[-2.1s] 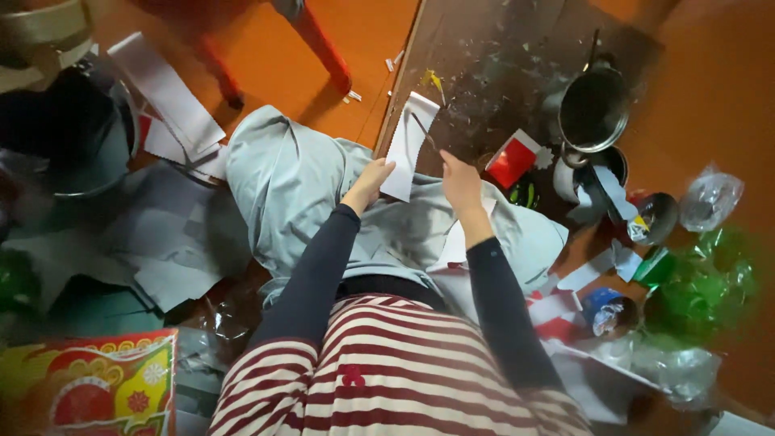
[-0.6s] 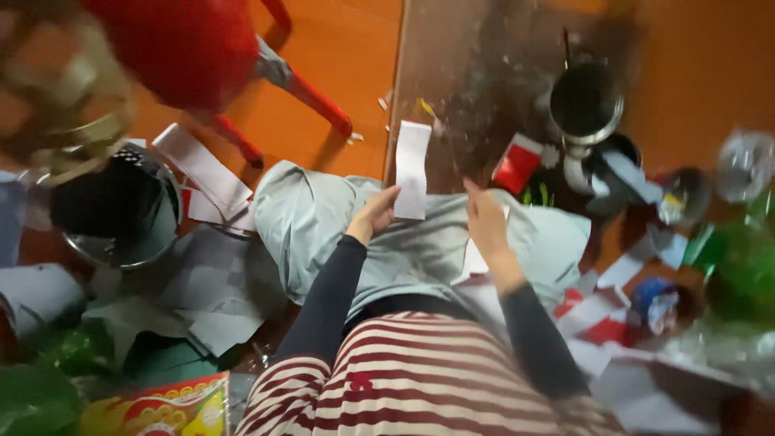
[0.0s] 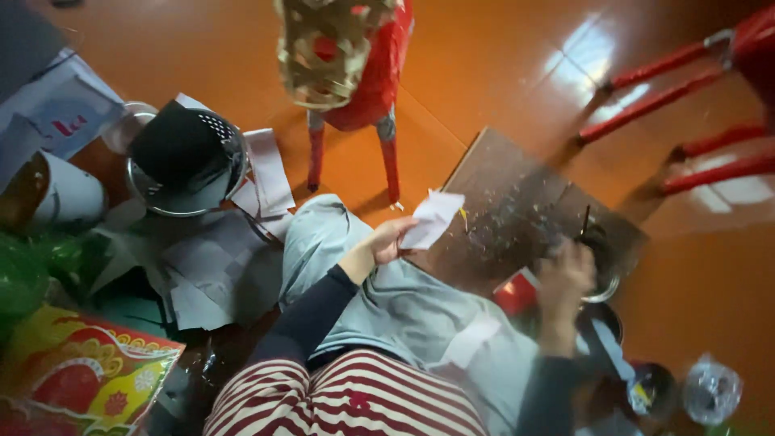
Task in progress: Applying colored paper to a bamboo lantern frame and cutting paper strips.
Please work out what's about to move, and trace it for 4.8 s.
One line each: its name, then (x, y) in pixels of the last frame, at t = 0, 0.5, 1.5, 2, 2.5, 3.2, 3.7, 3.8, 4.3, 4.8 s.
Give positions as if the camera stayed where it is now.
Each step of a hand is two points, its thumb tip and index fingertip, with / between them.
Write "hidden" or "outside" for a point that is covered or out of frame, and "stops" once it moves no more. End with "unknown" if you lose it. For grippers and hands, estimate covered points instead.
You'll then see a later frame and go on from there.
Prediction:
red paper-covered bamboo horse frame: (357, 67) (357, 67) (357, 67) (357, 67) (396, 63) (400, 63) (394, 76) (393, 90) (385, 87) (371, 74)
short red and white paper strip: (432, 220) (406, 210) (380, 201) (339, 119) hidden hidden hidden hidden hidden hidden
thin glue brush stick: (510, 309) (583, 325) stops
left hand: (416, 219)/(430, 222) (387, 220)/(386, 187) (364, 198)/(372, 167) (297, 85)/(306, 80) (358, 18)/outside (338, 3)/(341, 6) (351, 37)/(366, 19) (353, 32)/(367, 17) (345, 25)/(364, 17) (310, 52)/(324, 29)
right hand: (543, 264)/(559, 246) (420, 206)/(420, 193) (400, 180)/(392, 175) (433, 173)/(438, 162) (445, 42)/(449, 12) (483, 71)/(463, 52) (444, 75)/(439, 67) (454, 71)/(449, 58) (452, 55)/(444, 48) (443, 70)/(445, 54)

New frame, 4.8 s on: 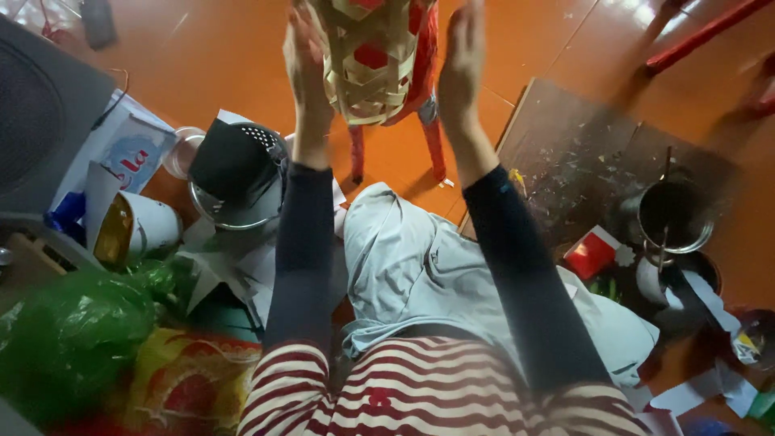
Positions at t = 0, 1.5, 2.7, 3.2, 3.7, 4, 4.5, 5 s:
red paper-covered bamboo horse frame: (381, 42) (408, 109) (362, 92) (331, 79) (264, 47) (352, 57) (380, 72) (313, 62)
left hand: (317, 37)/(326, 11) (361, 142)/(359, 124) (350, 196)/(338, 186) (396, 102)/(397, 100) (308, 108)/(334, 104) (301, 158)/(344, 186) (292, 196)/(367, 169) (359, 155)/(383, 153)
right hand: (454, 14)/outside (419, 139)/(426, 118) (462, 237)/(464, 225) (470, 265)/(471, 253) (509, 211)/(512, 203) (559, 174)/(616, 161) (608, 161)/(634, 145) (519, 198)/(550, 164)

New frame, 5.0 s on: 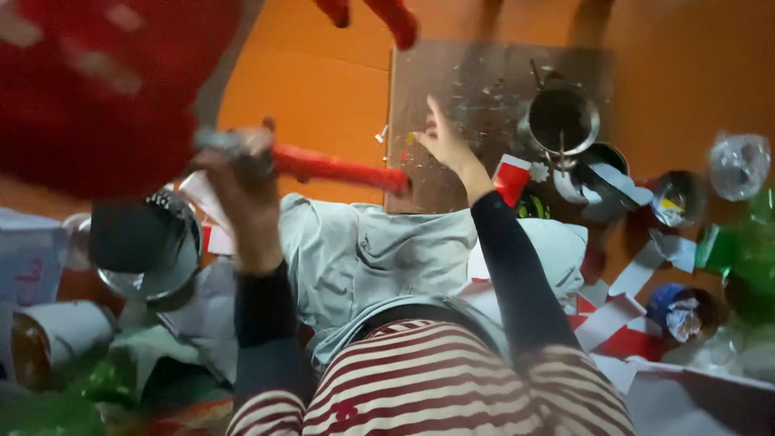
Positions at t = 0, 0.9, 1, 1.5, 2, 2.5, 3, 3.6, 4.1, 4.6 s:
red paper-covered bamboo horse frame: (121, 79) (277, 108) (281, 110) (263, 88) (221, 72) (217, 150) (238, 66) (287, 57) (274, 45) (217, 116)
left hand: (203, 159)/(232, 147) (275, 171)/(259, 164) (264, 174)/(260, 163) (220, 180)/(239, 167) (239, 147)/(238, 127) (249, 130)/(251, 111) (237, 127)/(242, 115) (291, 123)/(255, 86) (272, 126)/(254, 103) (276, 146)/(224, 111)
right hand: (415, 137)/(430, 93) (359, 159)/(355, 121) (353, 163)/(347, 124) (357, 150)/(348, 124) (407, 130)/(412, 86) (416, 101)/(425, 66) (406, 119)/(422, 58) (349, 110)/(340, 74) (334, 84)/(326, 61) (360, 127)/(371, 79)

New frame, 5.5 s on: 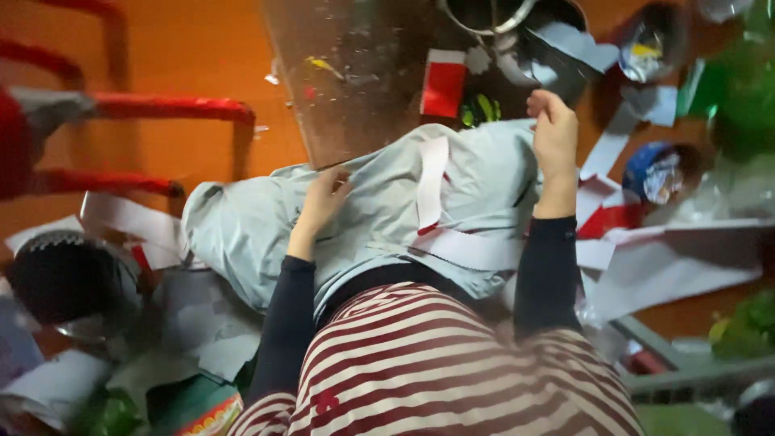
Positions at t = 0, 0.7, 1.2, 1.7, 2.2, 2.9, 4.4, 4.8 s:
short red and white paper strip: (443, 84) (450, 72) (353, 166) (347, 146) (347, 140) (356, 138) (339, 155) (336, 169)
thin glue brush stick: (494, 18) (494, 18) (494, 18) (468, 51) (425, 107) (347, 180) (383, 106) (396, 159)
left hand: (350, 184)/(347, 173) (364, 184)/(364, 173) (351, 168)/(356, 159) (346, 153)/(357, 151) (354, 168)/(353, 155) (362, 167)/(372, 162) (345, 166)/(359, 160) (331, 157)/(340, 149)
right hand: (532, 107)/(522, 99) (427, 109)/(429, 104) (422, 102)/(422, 100) (490, 78)/(494, 63) (449, 91)/(436, 92) (409, 191)/(398, 180) (430, 94)/(415, 70) (393, 108)/(377, 76)

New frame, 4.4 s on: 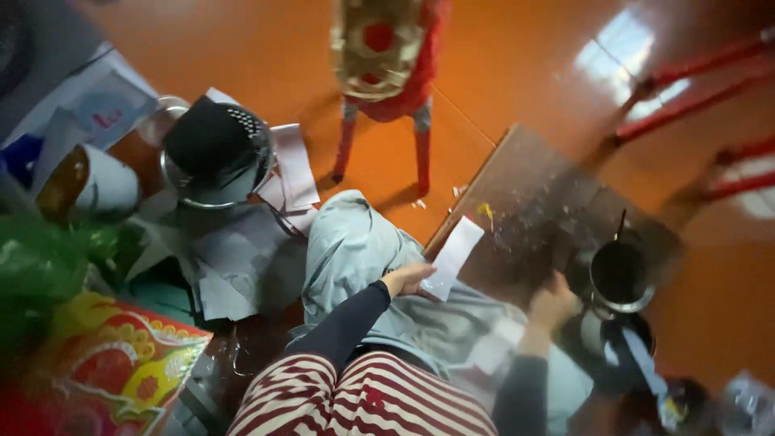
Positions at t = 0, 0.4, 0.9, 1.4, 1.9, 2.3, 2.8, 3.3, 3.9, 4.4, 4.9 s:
red paper-covered bamboo horse frame: (390, 55) (390, 55) (390, 55) (390, 55) (390, 55) (425, 31) (425, 35) (428, 27) (429, 25) (421, 13) (320, 77)
short red and white paper strip: (452, 257) (443, 261) (434, 215) (393, 117) outside hidden hidden hidden hidden hidden hidden
thin glue brush stick: (559, 269) (609, 297) stops
left hand: (441, 265)/(450, 272) (441, 252)/(449, 253) (425, 224)/(425, 197) (354, 99)/(355, 83) outside outside outside outside outside outside (303, 28)/(310, 7)
right hand: (547, 286)/(550, 266) (536, 272)/(548, 249) (440, 218)/(440, 206) (500, 129)/(492, 118) outside outside outside (484, 22)/(474, 2) outside (507, 6)/outside (475, 67)/(452, 45)

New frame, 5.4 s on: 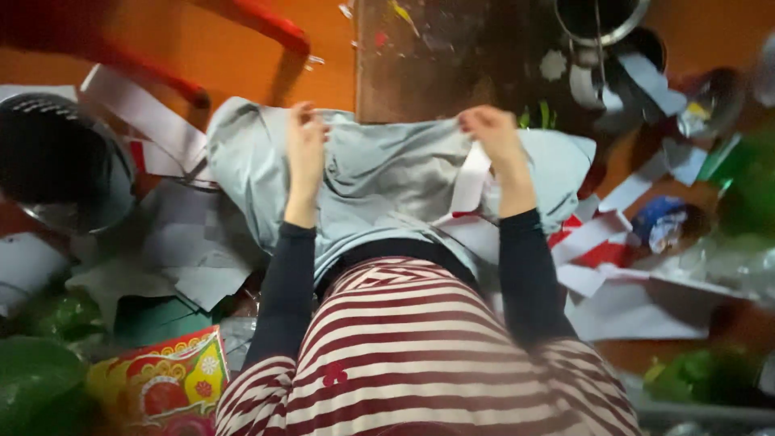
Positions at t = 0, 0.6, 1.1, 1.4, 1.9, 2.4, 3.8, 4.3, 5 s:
long red and white paper strip: (467, 194) (468, 180) (460, 115) (380, 131) (379, 139) (403, 102) (322, 120) (340, 146) (329, 140)
black-handled scissors: (536, 114) (536, 114) (536, 114) (536, 114) (536, 114) (536, 114) (536, 114) (547, 51) (384, 185)
left hand: (314, 121)/(304, 104) (413, 169)/(416, 161) (368, 141)/(410, 172) (336, 97)/(393, 99) (378, 138)/(390, 117) (384, 127)/(396, 129) (285, 70)/(305, 52) (316, 84)/(328, 65) (326, 94)/(321, 69)
right hand: (465, 120)/(458, 118) (469, 204)/(465, 186) (409, 152)/(414, 145) (369, 229)/(358, 215) (448, 137)/(404, 153) (425, 107)/(419, 73) (493, 107)/(488, 90) (533, 86)/(553, 34) (417, 215)/(392, 161)

